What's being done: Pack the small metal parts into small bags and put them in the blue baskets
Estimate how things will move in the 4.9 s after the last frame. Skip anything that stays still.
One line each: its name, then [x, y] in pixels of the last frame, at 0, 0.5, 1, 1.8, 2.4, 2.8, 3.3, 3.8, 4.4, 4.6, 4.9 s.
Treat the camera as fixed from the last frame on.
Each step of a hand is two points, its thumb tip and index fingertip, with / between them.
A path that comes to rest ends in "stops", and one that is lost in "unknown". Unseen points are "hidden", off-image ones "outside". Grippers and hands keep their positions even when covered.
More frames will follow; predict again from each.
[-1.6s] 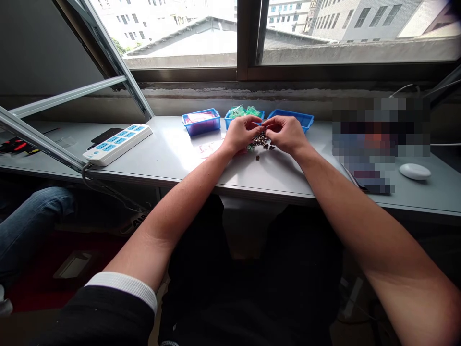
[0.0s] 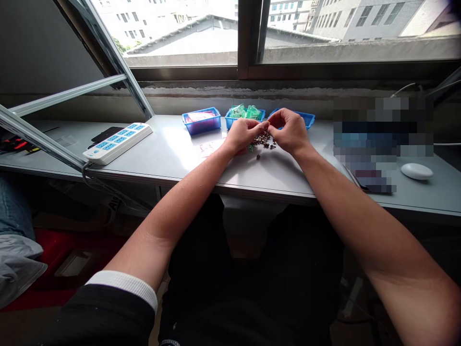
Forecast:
small clear plastic bag: [265, 127] [264, 128] [266, 129] [264, 129] [270, 124] [275, 128] [269, 134] [267, 130] [263, 130] stops
left hand: [272, 122]/[264, 135] [268, 128]/[266, 129] [261, 133]/[267, 128] [263, 128]/[265, 128] [260, 127]/[264, 120] [262, 142]/[265, 133] [260, 133]/[265, 132] [261, 132]/[268, 130] [262, 129]/[266, 130] [260, 130]/[265, 130] [259, 132]/[265, 131]
right hand: [262, 128]/[269, 124] [263, 131]/[265, 129] [260, 129]/[267, 126] [263, 130]/[265, 128] [268, 119]/[275, 117] [276, 122]/[276, 123] [271, 134]/[269, 135] [267, 132]/[263, 126] [262, 132]/[261, 130] [260, 131]/[262, 129] [265, 131]/[264, 131]

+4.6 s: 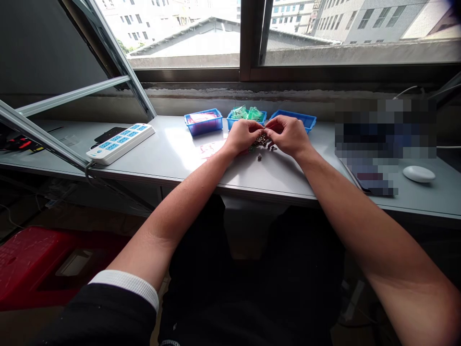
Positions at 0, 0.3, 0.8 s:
left hand: [261, 132]/[266, 132] [260, 134]/[266, 132] [263, 128]/[267, 112]

